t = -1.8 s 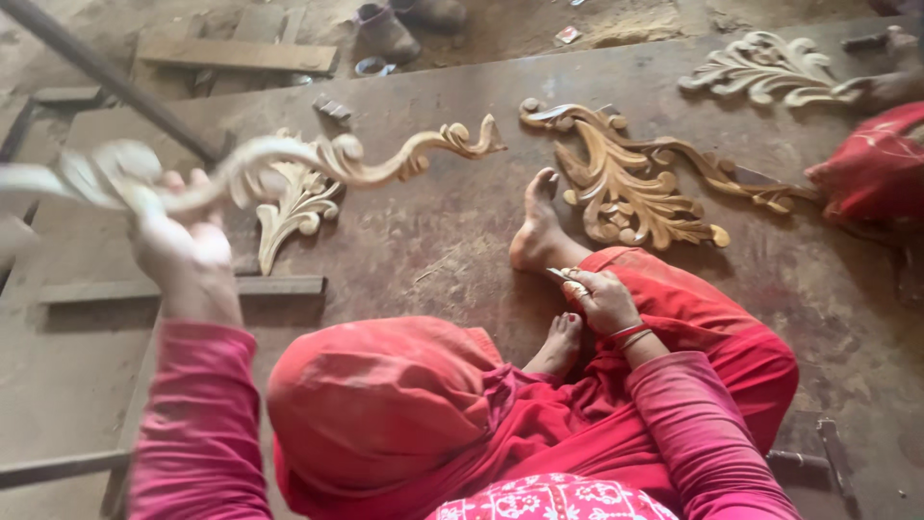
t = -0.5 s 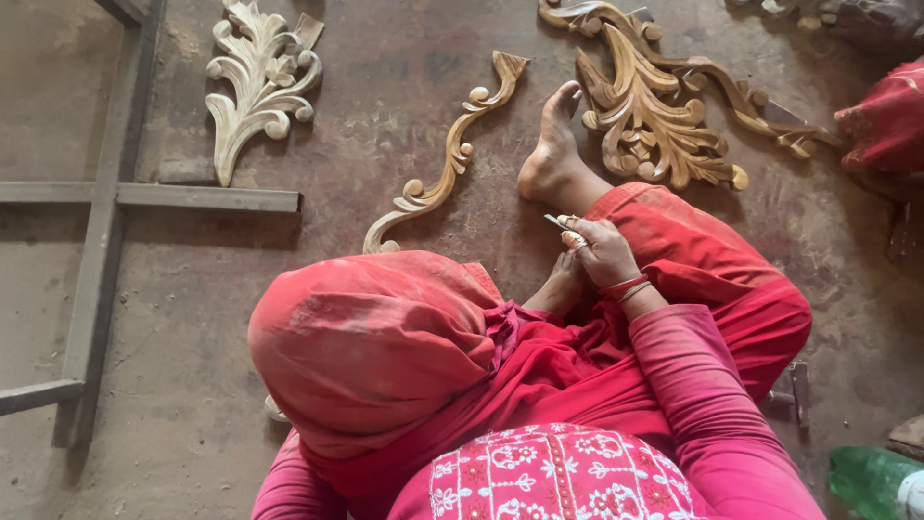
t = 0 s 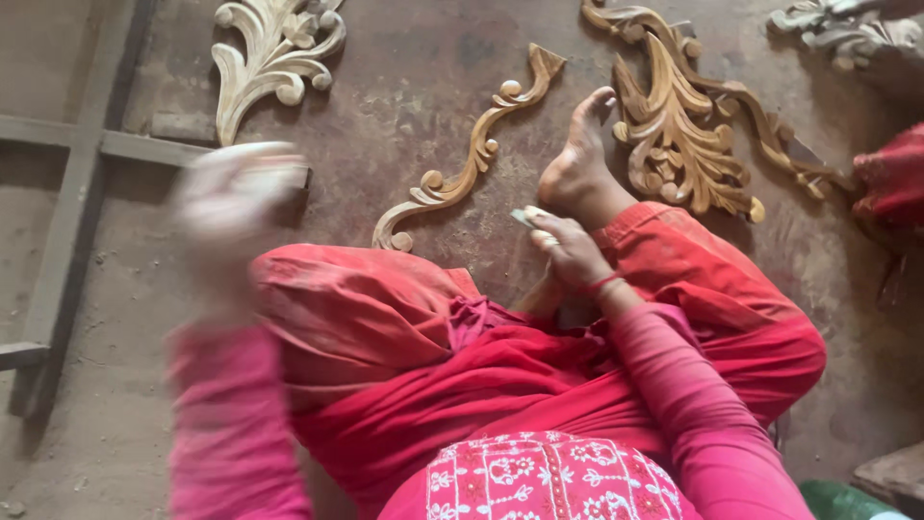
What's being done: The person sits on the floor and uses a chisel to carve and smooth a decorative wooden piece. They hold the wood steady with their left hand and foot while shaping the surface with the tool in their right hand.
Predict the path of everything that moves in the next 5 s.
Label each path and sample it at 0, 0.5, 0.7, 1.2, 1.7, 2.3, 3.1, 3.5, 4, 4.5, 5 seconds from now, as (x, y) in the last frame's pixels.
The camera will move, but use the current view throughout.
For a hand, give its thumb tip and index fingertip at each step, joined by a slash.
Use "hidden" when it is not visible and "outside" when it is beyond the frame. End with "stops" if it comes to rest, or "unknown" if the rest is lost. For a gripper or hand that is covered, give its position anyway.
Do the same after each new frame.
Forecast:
long S-curved wooden scroll carving: (462, 185) (496, 171) (501, 180) (498, 165) (501, 181) (499, 187) (502, 181) (496, 171) (496, 178) (497, 185) (499, 167)
small flat metal scraper blade: (523, 218) (474, 171) (452, 184) (443, 156) (461, 185) (476, 197) (456, 179) (454, 176) (453, 192) (453, 209) (460, 206)
left hand: (289, 179)/(281, 163) (420, 205)/(419, 204) (422, 200)/(422, 201) (428, 199)/(427, 200) (424, 202)/(424, 200) (429, 209)/(422, 204) (437, 215)/(425, 206) (434, 212)/(423, 202) (425, 199)/(425, 198) (422, 202)/(423, 205) (434, 209)/(422, 201)
right hand: (537, 235)/(528, 214) (476, 197)/(473, 175) (460, 196)/(455, 178) (457, 186)/(450, 172) (464, 192)/(461, 170) (490, 218)/(483, 197) (459, 194)/(455, 175) (462, 197)/(457, 177) (453, 211)/(448, 199) (456, 213)/(450, 196) (484, 196)/(482, 194)

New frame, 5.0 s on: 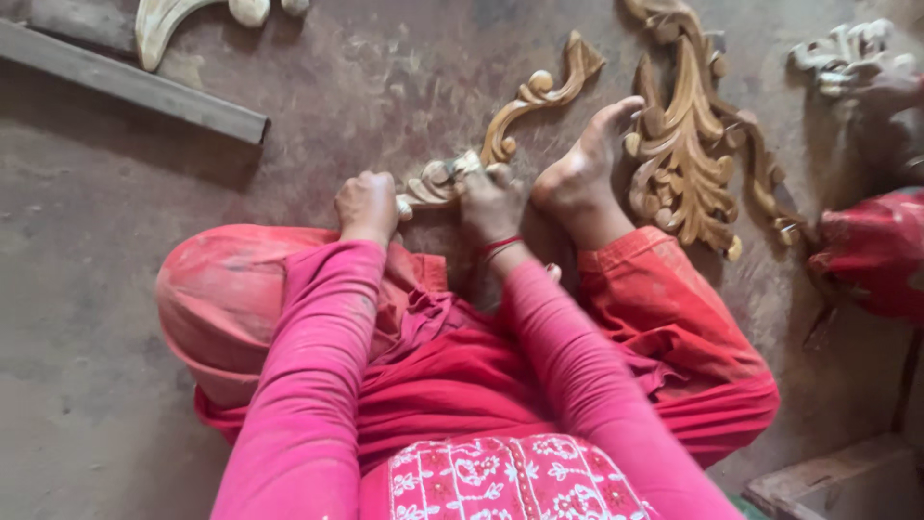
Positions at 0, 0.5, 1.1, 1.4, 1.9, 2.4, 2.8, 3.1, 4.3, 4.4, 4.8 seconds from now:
long S-curved wooden scroll carving: (481, 173) (479, 184) (486, 185) (482, 181) (479, 182) (487, 179) (484, 175) (486, 175) (488, 174) (477, 188) (476, 214)
small flat metal scraper blade: (433, 216) (441, 214) hidden hidden hidden (463, 191) (460, 189) (451, 179) hidden hidden (418, 206)
left hand: (400, 208)/(387, 196) (401, 203)/(396, 195) (396, 198)/(392, 198) (392, 197)/(389, 198) (404, 213)/(392, 199) (405, 207)/(396, 195) (406, 206)/(400, 195) (404, 203)/(400, 192) (401, 195)/(404, 189) (410, 210)/(411, 199) (415, 207)/(414, 220)
right hand: (460, 205)/(457, 200) (463, 231)/(454, 208) (469, 228)/(453, 215) (473, 226)/(451, 208) (484, 206)/(479, 200) (468, 205)/(471, 183) (451, 202)/(473, 190) (444, 186)/(461, 178) (465, 208)/(475, 207) (453, 209)/(466, 204) (432, 227)/(426, 202)

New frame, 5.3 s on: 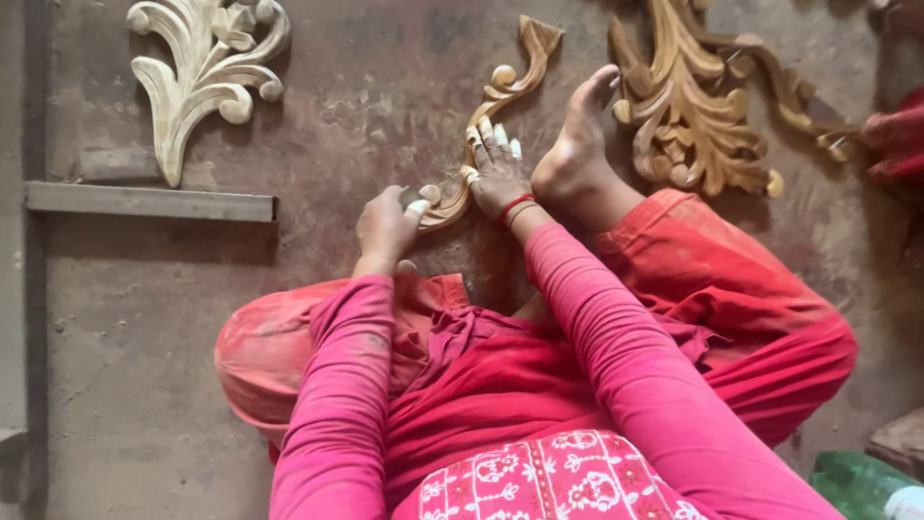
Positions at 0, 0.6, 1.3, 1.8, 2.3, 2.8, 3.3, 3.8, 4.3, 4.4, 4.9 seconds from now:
long S-curved wooden scroll carving: (462, 196) (473, 188) (478, 190) (482, 172) (452, 194) (458, 184) (460, 186) (460, 178) (464, 187) (460, 181) (470, 184)
small flat metal scraper blade: (407, 226) (381, 221) (389, 221) (446, 202) hidden hidden hidden hidden hidden hidden hidden
left hand: (425, 201)/(406, 191) (446, 205)/(440, 205) (448, 198)/(443, 202) (424, 183)/(441, 195) (431, 235)/(411, 189) (425, 218)/(413, 183) (429, 221)/(419, 196) (427, 208)/(423, 195) (438, 222)/(428, 203) (435, 220)/(425, 199) (428, 199)/(426, 191)
right hand: (465, 174)/(473, 134) (465, 167)/(468, 134) (467, 167)/(468, 135) (448, 225)/(451, 178) (476, 192)/(463, 169) (479, 162)/(465, 139) (477, 172)/(464, 158) (466, 198)/(451, 182) (469, 197)/(455, 184) (485, 192)/(474, 182) (452, 228)/(443, 219)

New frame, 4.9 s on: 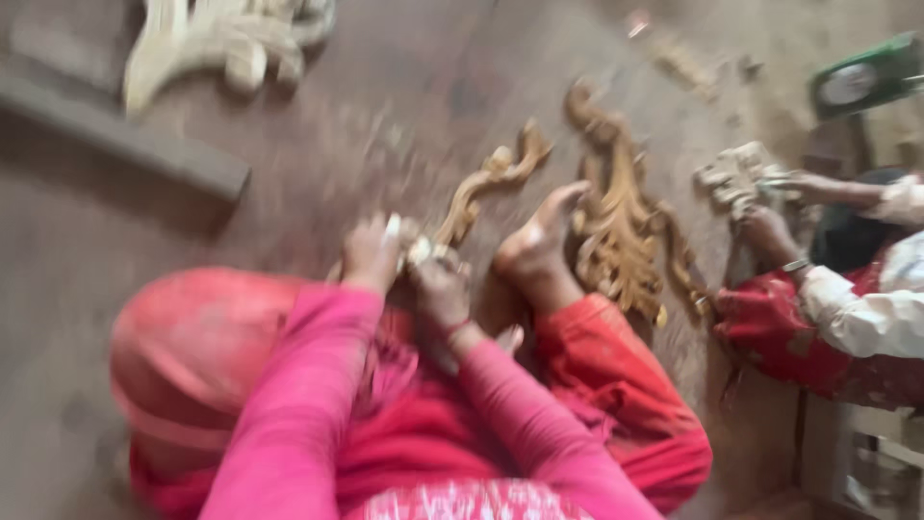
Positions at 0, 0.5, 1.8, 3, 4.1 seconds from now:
long S-curved wooden scroll carving: (440, 240) (433, 272) (445, 229) (453, 222) (455, 217)
small flat metal scraper blade: hidden hidden (443, 271) (443, 233) (451, 260)
left hand: (389, 242)/(389, 234) (400, 269)/(387, 240) (397, 239)/(398, 229) (405, 229)/(405, 222) (400, 227)/(402, 222)
right hand: (414, 276)/(407, 266) (439, 270)/(436, 255) (445, 252)/(444, 250) (437, 234)/(446, 225) (441, 221)/(452, 220)

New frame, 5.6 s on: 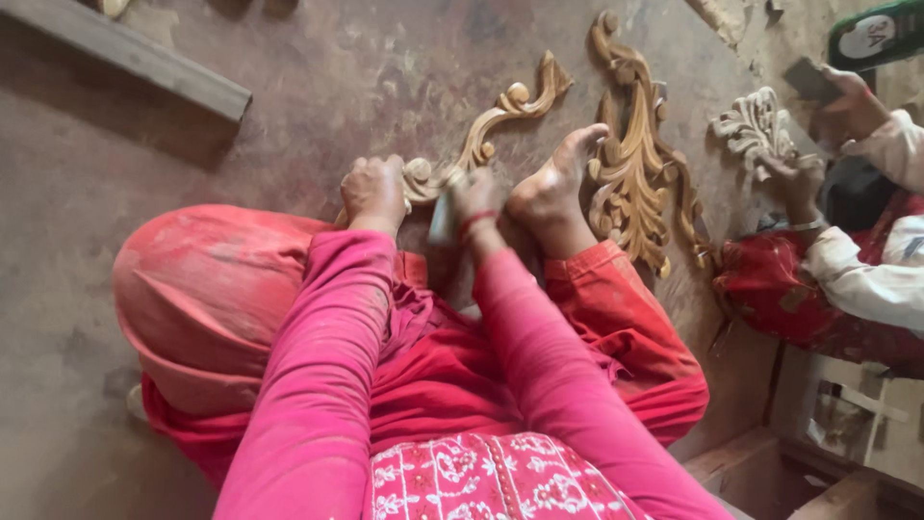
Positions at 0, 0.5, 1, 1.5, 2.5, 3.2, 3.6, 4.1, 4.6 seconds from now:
long S-curved wooden scroll carving: (453, 173) (455, 177) (452, 193) (452, 185) (486, 199) (461, 186) (463, 182) (454, 179) (433, 191)
small flat metal scraper blade: (443, 220) (442, 229) (432, 268) (424, 170) (439, 215) (407, 200) (423, 198) (432, 193) (405, 200)
left hand: (394, 182)/(394, 177) (389, 179)/(389, 179) (397, 201)/(393, 182) (428, 174)/(425, 165) (434, 225)/(426, 209) (419, 193)/(412, 189) (424, 201)/(412, 190) (441, 205)/(424, 192) (412, 208)/(396, 191)
right hand: (442, 184)/(457, 190) (446, 168)/(463, 177) (427, 218)/(435, 223) (459, 179)/(464, 155) (485, 177)/(490, 153) (472, 148)/(479, 123) (471, 148)/(479, 122) (475, 149)/(481, 125) (464, 148)/(472, 123)

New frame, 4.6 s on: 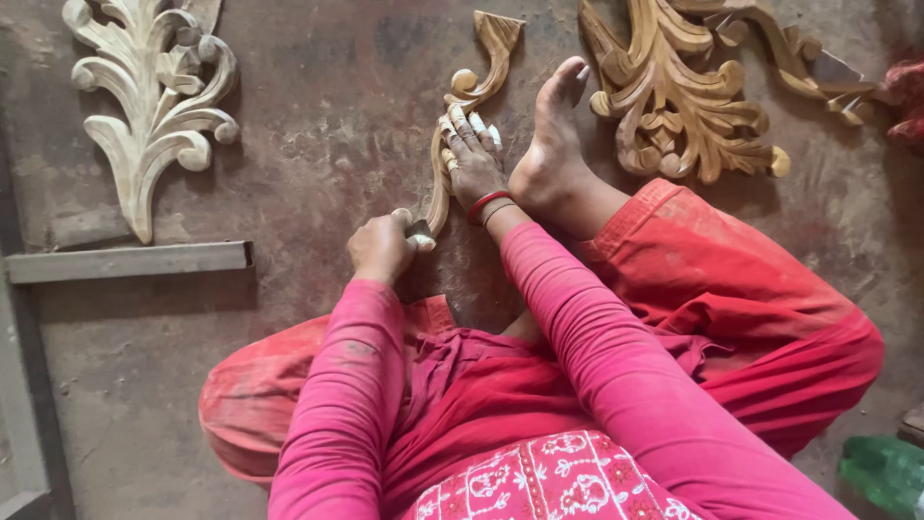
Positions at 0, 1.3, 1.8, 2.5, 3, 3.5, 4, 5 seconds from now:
long S-curved wooden scroll carving: (439, 207) (446, 188) (443, 181) (441, 199) (444, 204) (447, 196) (452, 185) (449, 222)
small flat metal scraper blade: (417, 230) (440, 198) (445, 222) (452, 256) (471, 186) (480, 205) (488, 222) hidden
left hand: (426, 235)/(406, 224) (446, 195)/(433, 205) (449, 192)/(437, 202) (434, 206)/(440, 215) (431, 215)/(426, 200) (446, 225)/(436, 200) (447, 228)/(437, 201) (444, 242)/(434, 208)
right hand: (450, 146)/(446, 115) (452, 163)/(450, 128) (448, 161)/(448, 126) (456, 216)/(450, 197) (457, 188)/(473, 175) (456, 172)/(465, 149) (466, 196)/(485, 187) (475, 190)/(474, 163)

